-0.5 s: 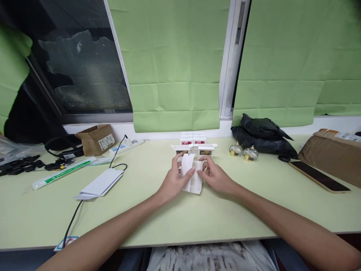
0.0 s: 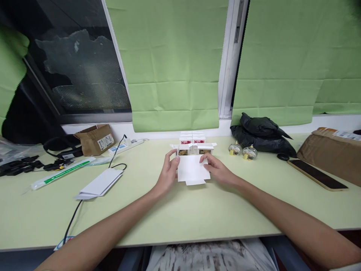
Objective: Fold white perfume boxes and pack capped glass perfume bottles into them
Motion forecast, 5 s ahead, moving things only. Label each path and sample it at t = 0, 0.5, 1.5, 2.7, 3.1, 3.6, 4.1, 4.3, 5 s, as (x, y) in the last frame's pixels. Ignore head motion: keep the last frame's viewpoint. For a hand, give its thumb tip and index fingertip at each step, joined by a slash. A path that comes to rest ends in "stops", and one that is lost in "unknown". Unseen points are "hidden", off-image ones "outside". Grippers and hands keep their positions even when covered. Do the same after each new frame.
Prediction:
white cardboard insert: (193, 169) (194, 166) (197, 160) (197, 160) (196, 161) (196, 161) (195, 163) (193, 160) (195, 167)
left hand: (179, 157)/(177, 151) (167, 154)/(181, 150) (197, 177)/(194, 161) (190, 167)/(194, 171) (185, 162)/(193, 168) (187, 163)/(191, 165) (194, 171)/(192, 163) (192, 169)/(191, 163) (194, 172)/(195, 165)
right hand: (204, 165)/(200, 162) (201, 169)/(201, 164) (199, 170)/(198, 157) (202, 169)/(201, 148) (201, 170)/(203, 145) (205, 161)/(206, 144) (204, 162)/(200, 154) (207, 157)/(200, 156) (201, 167)/(201, 164)

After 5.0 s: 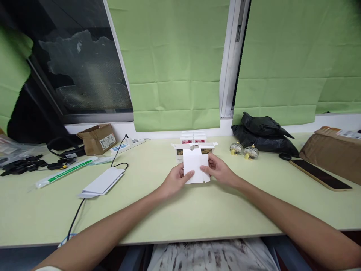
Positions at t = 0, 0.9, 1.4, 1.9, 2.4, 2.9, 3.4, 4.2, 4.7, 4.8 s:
white cardboard insert: (196, 166) (207, 178) (211, 177) stops
white cardboard insert: (104, 182) (104, 182) (104, 182) (109, 183) (138, 184) (179, 180) (191, 174) (196, 164) (192, 161) (192, 162)
left hand: (195, 172)/(196, 165) (197, 177)/(193, 182) (160, 163)/(155, 167) (137, 170)/(130, 168) (154, 179)/(148, 169) (184, 163)/(181, 164) (180, 157)/(187, 159) (194, 173)/(193, 162) (190, 170)/(192, 165) (193, 173)/(194, 168)
right hand: (201, 167)/(202, 164) (209, 176)/(210, 169) (215, 158)/(222, 164) (203, 179)/(201, 174) (205, 182)/(202, 174) (203, 172)/(205, 173) (201, 174)/(200, 164) (201, 169)/(203, 163) (207, 159)/(201, 160) (203, 166)/(201, 164)

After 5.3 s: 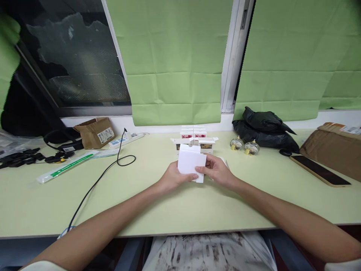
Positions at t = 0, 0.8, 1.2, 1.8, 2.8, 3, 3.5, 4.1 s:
white cardboard insert: (191, 163) (190, 158) (187, 158) (189, 155) (191, 161) (188, 159) (189, 164) (188, 164)
left hand: (199, 177)/(197, 165) (197, 171)/(196, 166) (193, 167)/(193, 162) (187, 158)/(184, 178) (191, 165)/(193, 164) (192, 166)/(191, 161) (189, 166)/(190, 159) (191, 170)/(190, 161)
right hand: (196, 168)/(195, 163) (200, 164)/(205, 173) (196, 172)/(203, 181) (200, 165)/(208, 174) (200, 162)/(198, 159) (201, 162)/(199, 153) (201, 161)/(199, 153) (200, 168)/(196, 158)

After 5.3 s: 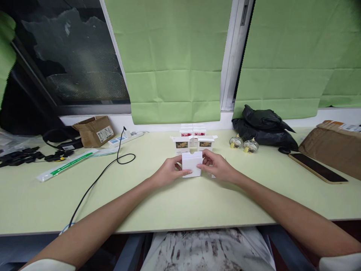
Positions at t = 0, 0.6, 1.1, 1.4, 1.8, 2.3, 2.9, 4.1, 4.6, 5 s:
white cardboard insert: (192, 164) (201, 149) (197, 155) (201, 148) (199, 152) (196, 156) (194, 156) (193, 156) (194, 154) hidden
white perfume box with yellow picture: (182, 146) (182, 146) (181, 148) (187, 153) (190, 157) (194, 160) (194, 160) (193, 161) (196, 158) (193, 164)
left hand: (193, 172)/(193, 160) (180, 153)/(171, 139) (179, 151)/(177, 148) (178, 155)/(183, 147) (181, 158)/(185, 149) (182, 160)/(188, 151) (181, 161)/(188, 151) (179, 159)/(186, 151) (183, 159)/(186, 151) (187, 158)/(188, 153)
right hand: (199, 166)/(199, 161) (207, 151)/(208, 146) (203, 158)/(203, 151) (209, 153)/(210, 144) (206, 155)/(204, 148) (205, 157)/(199, 153) (205, 159)/(199, 153) (202, 161)/(201, 161) (202, 159)/(202, 162) (204, 153)/(209, 161)

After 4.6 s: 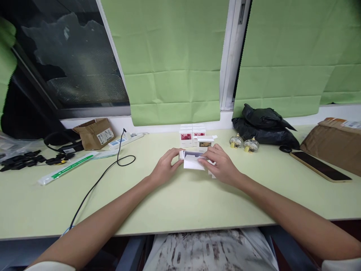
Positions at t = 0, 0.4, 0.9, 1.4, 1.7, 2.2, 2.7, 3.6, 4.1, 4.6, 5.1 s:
white perfume box with yellow picture: (193, 160) (191, 166) (191, 167) (193, 160) (194, 160) (194, 159) (193, 164) (178, 148) (175, 148) stops
left hand: (182, 160)/(185, 152) (186, 160)/(187, 154) (187, 158)/(189, 159) (185, 162)/(189, 150) (183, 162)/(189, 151) (185, 162)/(187, 152) (183, 163)/(184, 155) (176, 154)/(173, 148) (175, 154)/(171, 149) (175, 157)/(168, 145) (189, 169)/(187, 168)
right hand: (201, 160)/(202, 163) (204, 154)/(209, 161) (202, 159)/(201, 163) (206, 156)/(203, 157) (208, 163)/(202, 160) (206, 161)/(205, 162) (199, 169)/(196, 164) (206, 155)/(203, 145) (209, 156)/(212, 156) (210, 158)/(214, 157) (202, 163)/(208, 162)

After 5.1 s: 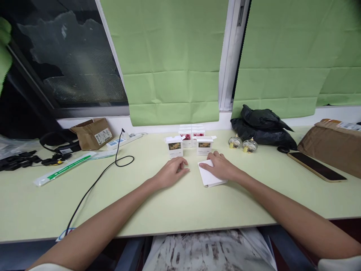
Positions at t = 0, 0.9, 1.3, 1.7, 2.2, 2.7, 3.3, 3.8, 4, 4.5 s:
white cardboard insert: (211, 174) (212, 174) (212, 174) (212, 178) (209, 158) (208, 146) (196, 158) (198, 156) (197, 154) (197, 151)
white perfume box with yellow picture: (204, 147) (204, 148) (194, 161) (190, 160) (189, 157) (189, 158) (192, 165) (193, 164) stops
left hand: (188, 169)/(187, 168) (187, 166)/(193, 160) (192, 169)/(188, 158) (189, 165)/(186, 160) (185, 164)/(184, 156) (181, 161)/(183, 155) (179, 162)/(184, 155) (181, 162)/(185, 154) stops
right hand: (201, 163)/(207, 162) (206, 149)/(208, 142) (199, 161)/(197, 156) (211, 176)/(215, 166) (209, 159)/(208, 142) (212, 151)/(216, 139) (206, 162)/(199, 154) (207, 159)/(200, 151) (207, 158)/(202, 143) (208, 156)/(196, 154)

